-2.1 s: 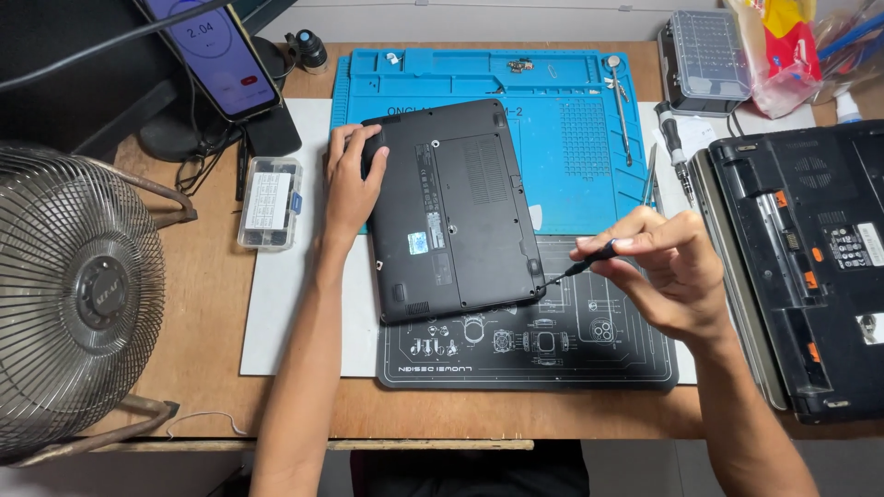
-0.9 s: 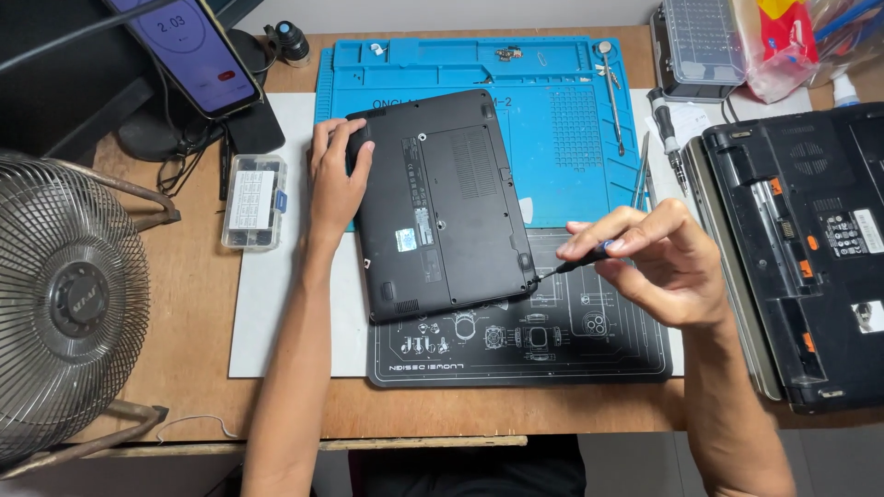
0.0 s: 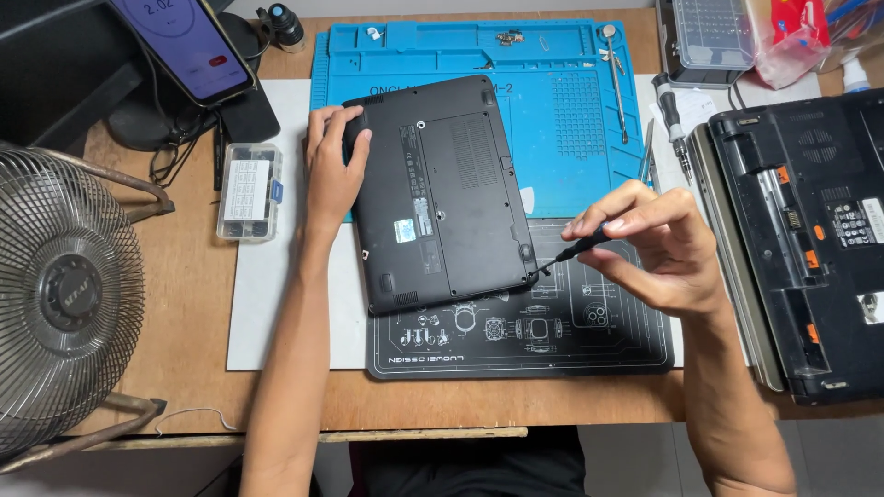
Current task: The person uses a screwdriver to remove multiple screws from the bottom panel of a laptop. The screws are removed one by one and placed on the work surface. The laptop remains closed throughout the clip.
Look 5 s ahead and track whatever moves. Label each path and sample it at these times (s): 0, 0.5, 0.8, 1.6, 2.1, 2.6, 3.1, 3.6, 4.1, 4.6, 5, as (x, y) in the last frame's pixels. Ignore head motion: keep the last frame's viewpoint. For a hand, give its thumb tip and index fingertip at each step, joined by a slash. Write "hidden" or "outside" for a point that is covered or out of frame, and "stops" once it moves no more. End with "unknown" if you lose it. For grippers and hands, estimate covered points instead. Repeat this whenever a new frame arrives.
black precision screwdriver: (577, 247) (589, 237) (581, 199) (445, 196) (443, 175) (442, 172) (445, 169) (451, 176) (438, 170) (378, 313) (368, 312)
right hand: (588, 260)/(619, 232) (611, 240)/(642, 210) (603, 197)/(655, 160) (467, 198)/(479, 176) (436, 188)/(461, 150) (443, 178)/(460, 152) (444, 171)/(457, 143) (446, 177)/(481, 144) (442, 179)/(453, 138) (396, 327)/(395, 323) (386, 324)/(379, 309)

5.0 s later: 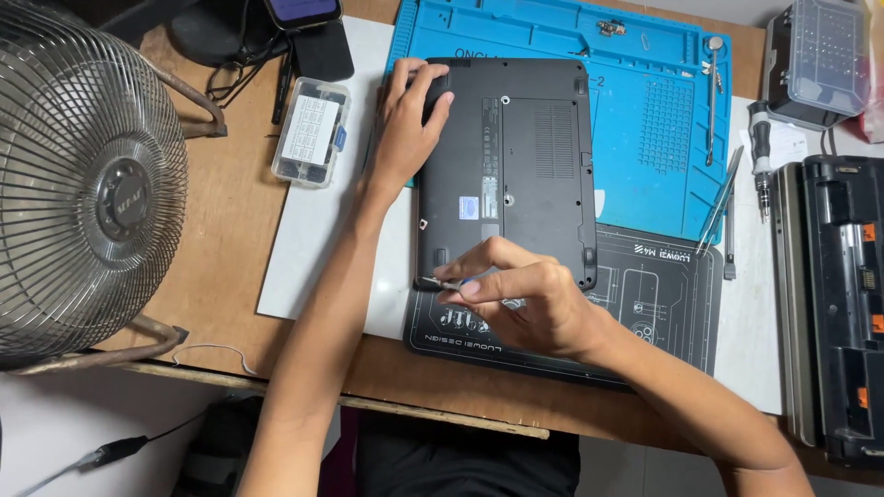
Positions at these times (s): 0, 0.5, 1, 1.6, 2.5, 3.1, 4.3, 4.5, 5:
black precision screwdriver: (449, 286) (430, 264) (433, 283) (436, 283) (436, 285) (428, 291) (424, 285) (422, 275) (475, 226)
right hand: (457, 302)/(471, 285) (431, 277)/(434, 258) (429, 297)/(434, 290) (431, 297)/(438, 290) (429, 297)/(435, 285) (428, 306)/(432, 297) (432, 296)/(424, 289) (431, 288)/(423, 281) (474, 240)/(498, 215)

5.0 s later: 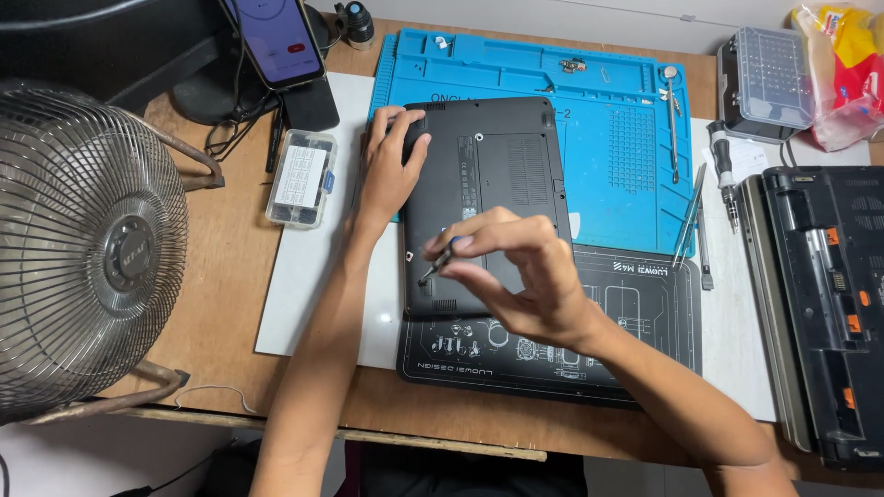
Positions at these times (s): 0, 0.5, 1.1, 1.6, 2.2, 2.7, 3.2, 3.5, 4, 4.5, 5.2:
black precision screwdriver: (442, 258) (580, 102) (561, 107) (553, 113) (618, 87) (624, 86) (619, 87) (622, 91) (594, 84) (579, 82) (590, 83)
left hand: (424, 134)/(425, 117) (436, 139)/(441, 122) (461, 155)/(461, 154) (461, 153)/(460, 149) (454, 146)/(459, 141) stops
right hand: (444, 271)/(460, 247) (601, 96)/(669, 90) (579, 100)/(635, 94) (571, 105)/(626, 94) (641, 70)/(685, 62) (651, 70)/(695, 59) (645, 71)/(690, 63) (647, 72)/(693, 62) (611, 73)/(641, 48) (570, 55)/(617, 40) (591, 51)/(633, 39)

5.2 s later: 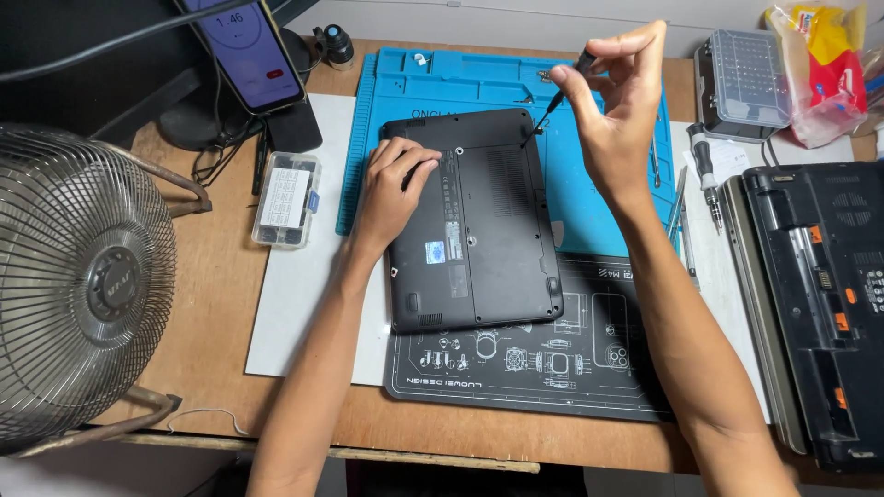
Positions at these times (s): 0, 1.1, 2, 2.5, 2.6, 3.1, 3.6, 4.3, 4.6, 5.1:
right hand: (557, 67)/(596, 54) (562, 63)/(602, 48) (558, 68)/(592, 47) (563, 68)/(595, 48) (578, 71)/(593, 43) (579, 70)/(594, 47) (573, 67)/(594, 40) (554, 71)/(597, 39) (564, 65)/(600, 37) (578, 57)/(615, 31)

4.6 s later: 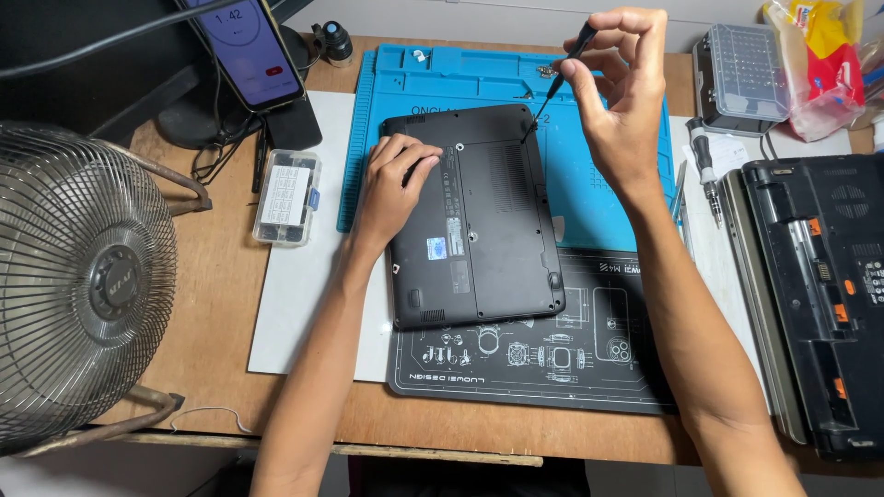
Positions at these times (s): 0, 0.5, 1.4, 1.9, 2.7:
black precision screwdriver: (558, 81) (567, 78) (516, 303) (505, 309) (510, 311)
right hand: (564, 58)/(601, 30) (579, 50)/(616, 24) (519, 316)/(543, 297) (506, 318)/(520, 305) (509, 323)/(515, 316)

